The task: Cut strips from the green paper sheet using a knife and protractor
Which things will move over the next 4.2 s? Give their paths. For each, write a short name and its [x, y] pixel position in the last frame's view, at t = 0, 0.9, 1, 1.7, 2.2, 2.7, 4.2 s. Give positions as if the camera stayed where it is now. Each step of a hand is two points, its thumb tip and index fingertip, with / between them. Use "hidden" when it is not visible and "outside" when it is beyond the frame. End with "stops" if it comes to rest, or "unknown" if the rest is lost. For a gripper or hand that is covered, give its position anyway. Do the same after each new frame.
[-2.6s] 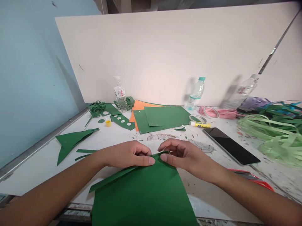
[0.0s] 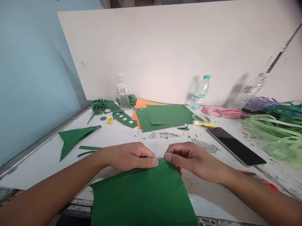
large green paper sheet: [143, 196] [154, 195] [154, 195] [154, 194] [163, 192] [170, 191] [176, 190]
left hand: [160, 169]/[141, 166] [159, 163]/[138, 157] [159, 165]/[138, 158] [159, 162]/[140, 158] [155, 155]/[139, 157] [153, 149]/[135, 150] [147, 149]/[134, 155]
right hand: [163, 160]/[168, 168] [165, 155]/[171, 163] [165, 156]/[171, 163] [162, 159]/[166, 166] [168, 152]/[175, 161] [172, 147]/[177, 155] [175, 151]/[179, 155]

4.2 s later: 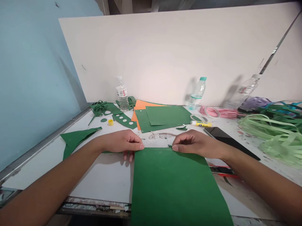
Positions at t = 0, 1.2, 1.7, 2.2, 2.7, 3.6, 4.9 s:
large green paper sheet: [176, 186] [160, 187] [155, 185] [160, 187] [151, 200] [146, 191] [176, 187]
left hand: [147, 148]/[135, 155] [144, 152]/[128, 149] [142, 149]/[127, 146] [146, 153]/[130, 153] [161, 176]/[144, 174] [151, 161]/[137, 160] [144, 151]/[130, 154]
right hand: [174, 150]/[178, 154] [181, 148]/[184, 153] [178, 150]/[183, 153] [175, 150]/[174, 152] [164, 169]/[167, 174] [176, 145]/[180, 152] [183, 147]/[194, 151]

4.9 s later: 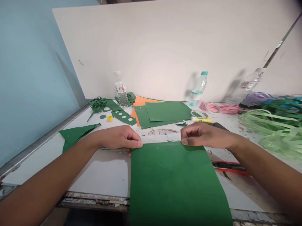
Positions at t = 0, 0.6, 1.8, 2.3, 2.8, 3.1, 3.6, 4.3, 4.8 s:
large green paper sheet: [175, 182] [182, 180] [160, 182] [153, 193] [150, 188] [151, 190] [150, 189] [148, 189] [145, 191]
left hand: [142, 147]/[129, 149] [145, 129]/[144, 136] [144, 149]/[128, 149] [163, 162]/[157, 166] [160, 152]/[145, 155] [160, 153]/[149, 159] [159, 154]/[148, 159] [160, 152]/[147, 157] [160, 155]/[148, 160]
right hand: [182, 142]/[193, 146] [184, 138]/[189, 142] [179, 147]/[183, 149] [170, 160]/[172, 162] [170, 153]/[168, 154] [167, 155]/[163, 158] [170, 156]/[166, 161] [172, 155]/[167, 160] [169, 157]/[165, 162]

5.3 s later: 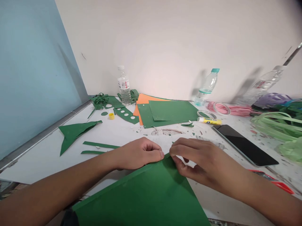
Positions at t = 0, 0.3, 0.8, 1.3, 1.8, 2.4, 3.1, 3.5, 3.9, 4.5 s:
large green paper sheet: [149, 196] [149, 195] [142, 192] [146, 193] [150, 192] [148, 193] [150, 194] [153, 194] [151, 194] [154, 192]
left hand: [165, 156]/[149, 160] [167, 156]/[148, 160] [159, 161]/[151, 165] [158, 159]/[150, 162] [158, 155]/[150, 159] [166, 158]/[170, 151] [161, 157]/[160, 160] [163, 155]/[163, 157] [158, 154]/[157, 159] [157, 151]/[160, 154]
right hand: [179, 159]/[174, 163] [178, 143]/[176, 143] [173, 157]/[181, 165] [184, 139]/[183, 144] [174, 153]/[177, 157] [170, 155]/[177, 162] [168, 158]/[175, 164] [170, 157]/[177, 162] [169, 156]/[174, 163] [171, 152]/[175, 158]

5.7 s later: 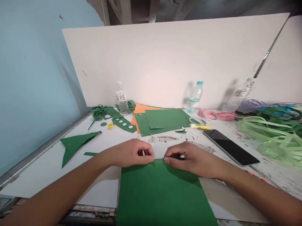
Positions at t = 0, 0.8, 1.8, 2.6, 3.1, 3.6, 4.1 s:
large green paper sheet: [163, 195] [156, 197] [175, 206] [181, 206] [161, 211] [167, 216] outside
left hand: [155, 161]/[152, 164] [156, 164]/[152, 168] [142, 174]/[142, 185] [119, 173]/[123, 174] [132, 181]/[135, 185] [128, 174]/[131, 176] [175, 150]/[175, 157]
right hand: [166, 161]/[170, 167] [171, 167]/[175, 175] [185, 168]/[192, 173] [184, 167]/[196, 171] [187, 186]/[184, 183] [196, 180]/[191, 177] [195, 182]/[190, 171]

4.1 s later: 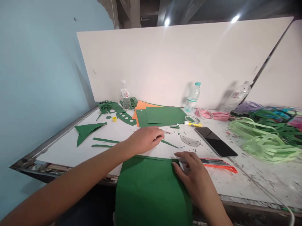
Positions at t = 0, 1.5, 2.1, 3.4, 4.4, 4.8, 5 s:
large green paper sheet: [152, 190] [151, 185] [150, 174] [150, 178] [148, 180] stops
clear plastic protractor: [190, 141] hidden [138, 157] [138, 159] hidden hidden [172, 160]
left hand: [161, 137]/[162, 143] [141, 112]/[136, 110] [127, 162]/[137, 157] [133, 164]/[138, 158] [153, 154]/[153, 157] [158, 154]/[158, 157] [168, 157]/[165, 159]
right hand: [175, 162]/[174, 156] [176, 161]/[169, 160] [174, 160]/[169, 160] [167, 163]/[169, 157] [167, 164]/[174, 147] [171, 173]/[164, 173] [167, 183]/[161, 170]

